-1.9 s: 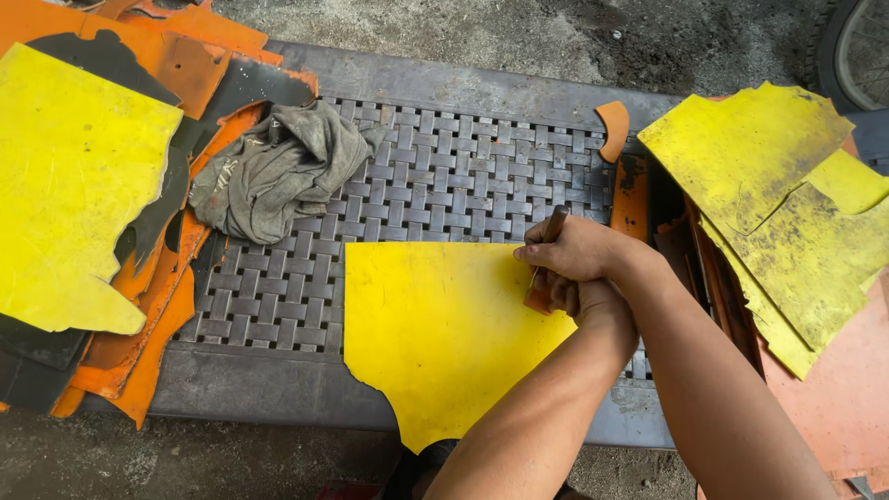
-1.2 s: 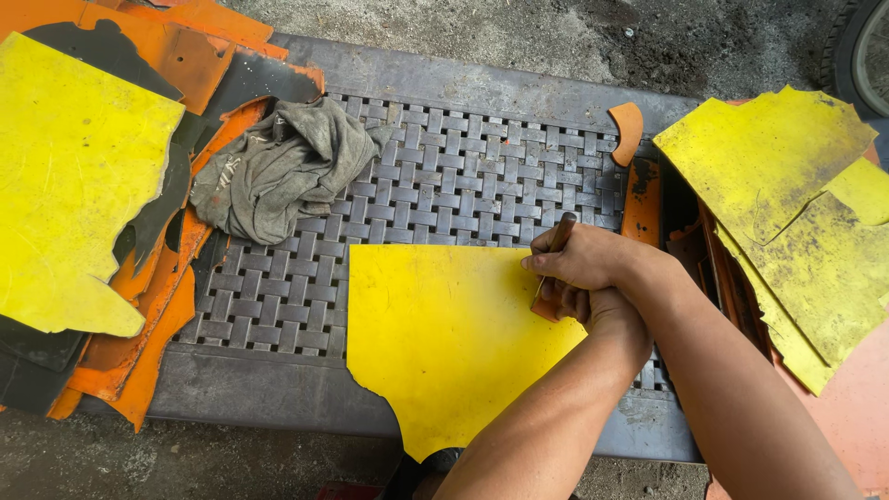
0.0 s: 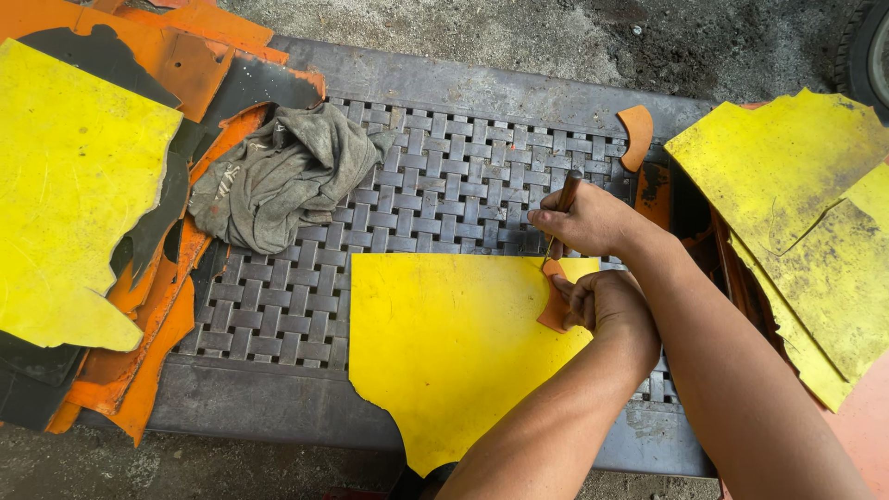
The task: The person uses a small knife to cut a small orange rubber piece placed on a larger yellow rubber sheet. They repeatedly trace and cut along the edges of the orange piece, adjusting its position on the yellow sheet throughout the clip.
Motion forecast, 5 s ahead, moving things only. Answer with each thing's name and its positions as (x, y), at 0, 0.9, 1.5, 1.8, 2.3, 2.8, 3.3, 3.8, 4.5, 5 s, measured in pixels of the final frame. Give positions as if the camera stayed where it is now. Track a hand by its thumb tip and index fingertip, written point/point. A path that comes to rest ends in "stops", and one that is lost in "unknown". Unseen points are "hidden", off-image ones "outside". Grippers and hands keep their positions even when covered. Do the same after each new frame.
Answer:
small curved orange rubber piece: (556, 296) (514, 367) (519, 411) (540, 380) (590, 311) (589, 309) (592, 312) (572, 269) (588, 314) (590, 320)
thin knife with brown wooden handle: (564, 206) (600, 411) (631, 445) (629, 430) (618, 390) (617, 389) (617, 389) (644, 389) (622, 391) (620, 391)
left hand: (593, 314)/(576, 304) (525, 420)/(507, 379) (488, 400)/(506, 382) (528, 420)/(529, 376) (572, 345)/(580, 302) (581, 336)/(574, 301) (587, 319)/(572, 272) (585, 281)/(574, 268) (587, 359)/(579, 306) (582, 347)/(566, 327)
right hand: (534, 217)/(550, 235) (594, 386)/(600, 371) (630, 414)/(626, 396) (618, 396)/(620, 382) (586, 370)/(607, 343) (595, 363)/(605, 345) (597, 364)/(609, 342) (635, 356)/(637, 347) (599, 370)/(616, 343) (589, 373)/(607, 345)

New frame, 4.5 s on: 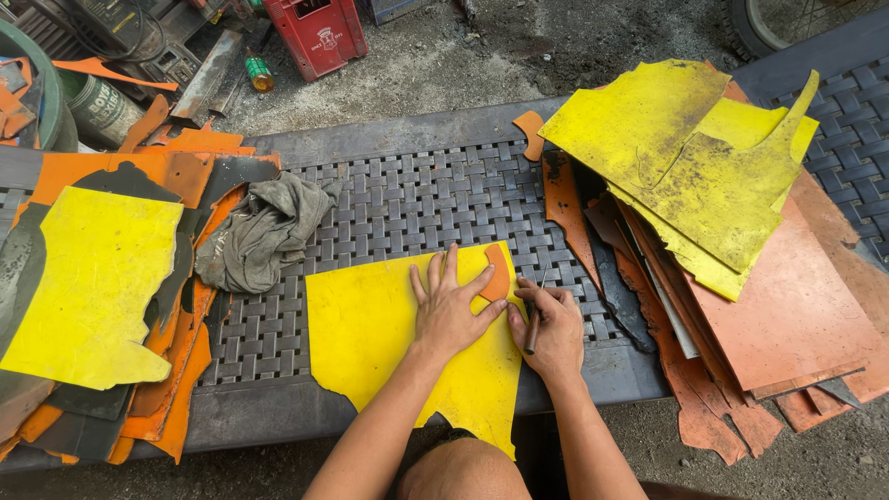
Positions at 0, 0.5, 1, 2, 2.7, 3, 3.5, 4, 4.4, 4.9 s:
left hand: (504, 307)/(492, 269) (496, 297)/(485, 288) (489, 291)/(483, 264) (479, 292)/(487, 271) (473, 296)/(492, 276) stops

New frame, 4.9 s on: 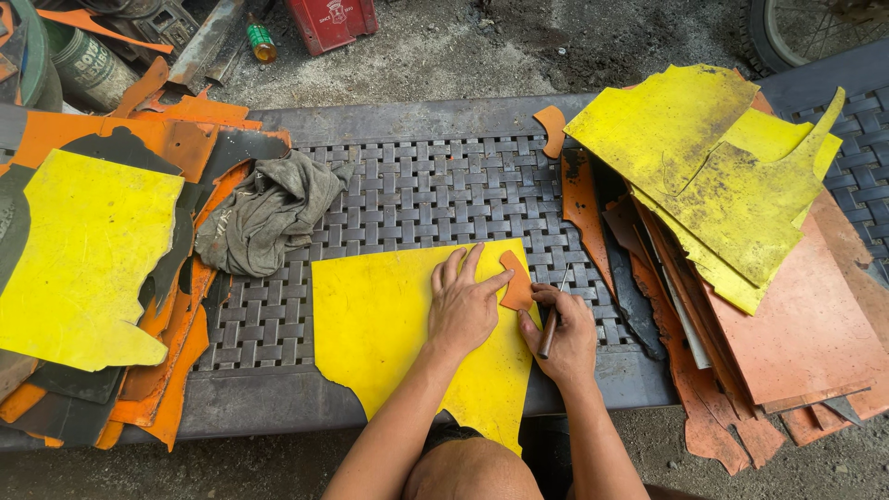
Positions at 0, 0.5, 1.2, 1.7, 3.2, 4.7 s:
thin knife with brown wooden handle: (550, 326) (551, 327) (551, 327) (554, 327) (564, 325) (584, 312)
left hand: (489, 294)/(510, 276) (487, 294)/(510, 277) (495, 295)/(511, 275) (495, 294)/(511, 274) (527, 306)/(511, 279) (520, 308)/(505, 290)
right hand: (521, 317)/(536, 299) (520, 318)/(535, 300) (521, 317)/(537, 299) (523, 319)/(542, 300) (531, 309)/(546, 301) (558, 283)/(546, 293)

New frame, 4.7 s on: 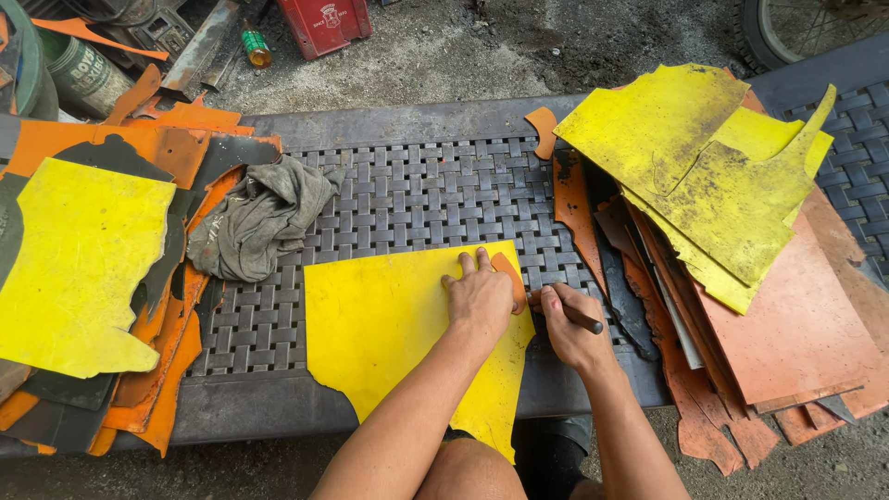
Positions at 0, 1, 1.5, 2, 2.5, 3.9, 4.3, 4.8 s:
small curved orange rubber piece: (513, 282) (513, 283) (513, 283) (515, 282) (512, 284) hidden hidden (509, 305)
thin knife with brown wooden handle: (574, 315) (583, 317) (578, 278) (580, 288) (595, 286) (547, 352) (651, 336) (490, 241)
left hand: (511, 312)/(495, 293) (510, 314)/(499, 293) (502, 314)/(498, 302) (511, 312)/(500, 294) (508, 313)/(498, 297) (520, 286)/(520, 286) (523, 296)/(525, 289) (511, 299)/(512, 292)
right hand: (547, 287)/(536, 296) (562, 291)/(544, 311) (554, 258)/(545, 283) (557, 268)/(548, 298) (569, 259)/(556, 284) (522, 318)/(520, 339) (624, 278)/(606, 308) (464, 264)/(487, 270)

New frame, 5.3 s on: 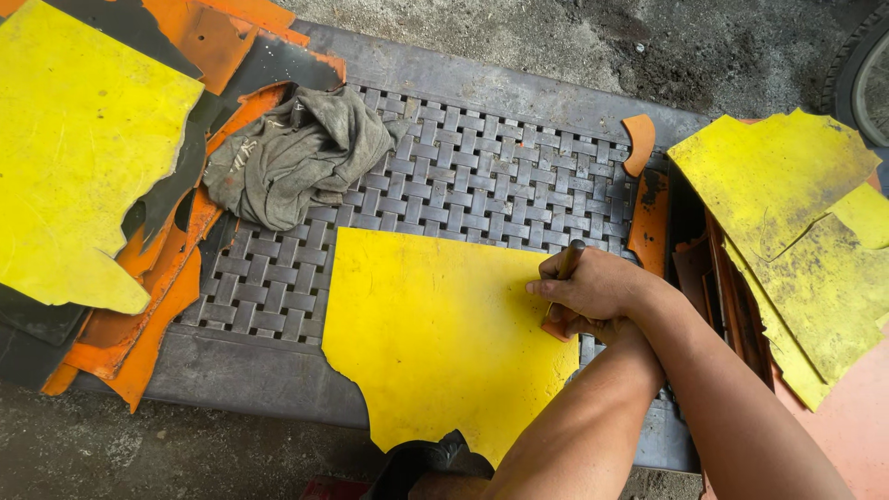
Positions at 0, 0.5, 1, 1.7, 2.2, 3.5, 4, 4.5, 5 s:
small curved orange rubber piece: (556, 324) (553, 323) (555, 321) (551, 324) (552, 320) (557, 307) (558, 310) (553, 311) (448, 395)
thin knife with brown wooden handle: (567, 267) (539, 270) (569, 265) (553, 275) (558, 293) (573, 225) (571, 225) (691, 305) (558, 472)
left hand: (555, 331)/(558, 322) (570, 335)/(576, 325) (571, 336)/(579, 326) (577, 335)/(588, 325) (573, 333)/(586, 322) (557, 323)/(570, 313) (556, 326)/(572, 317) (579, 337)/(576, 331) (466, 477)/(430, 389)
right hand: (533, 291)/(560, 300) (522, 292)/(539, 298) (533, 288)/(563, 299) (519, 295)/(549, 303) (522, 287)/(531, 280) (540, 231)/(554, 252) (540, 234)/(550, 251) (669, 272)/(662, 298) (528, 457)/(547, 445)

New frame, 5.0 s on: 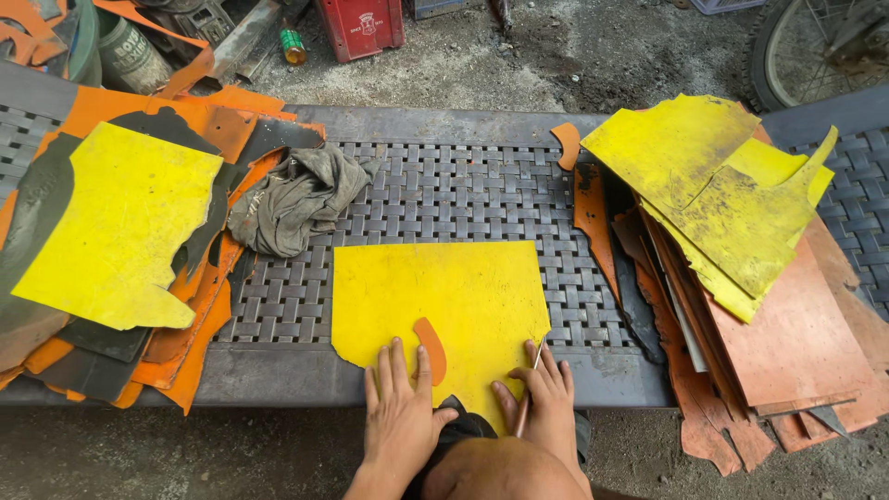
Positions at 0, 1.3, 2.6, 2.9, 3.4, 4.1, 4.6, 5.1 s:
small curved orange rubber piece: (432, 350) (442, 339) (403, 306) (394, 296) (384, 295) stops
thin knife with brown wooden handle: (526, 397) (539, 376) (563, 303) (470, 333) (419, 312) stops
yellow rubber sheet with one jagged edge: (442, 322) (479, 289) (468, 279) stops
left hand: (454, 413)/(417, 347) (451, 368)/(419, 342) (405, 333)/(392, 298) (406, 320)/(381, 287) (376, 308)/(370, 283) (360, 306)/(367, 280) (368, 310)/(373, 287) (369, 315)/(378, 295)
right hand: (501, 389)/(516, 378) (499, 382)/(534, 364) (538, 294)/(535, 279) (444, 349)/(451, 319) (391, 337)/(389, 290) (396, 333)/(399, 303) (399, 325)/(407, 306) (398, 326)/(404, 304)

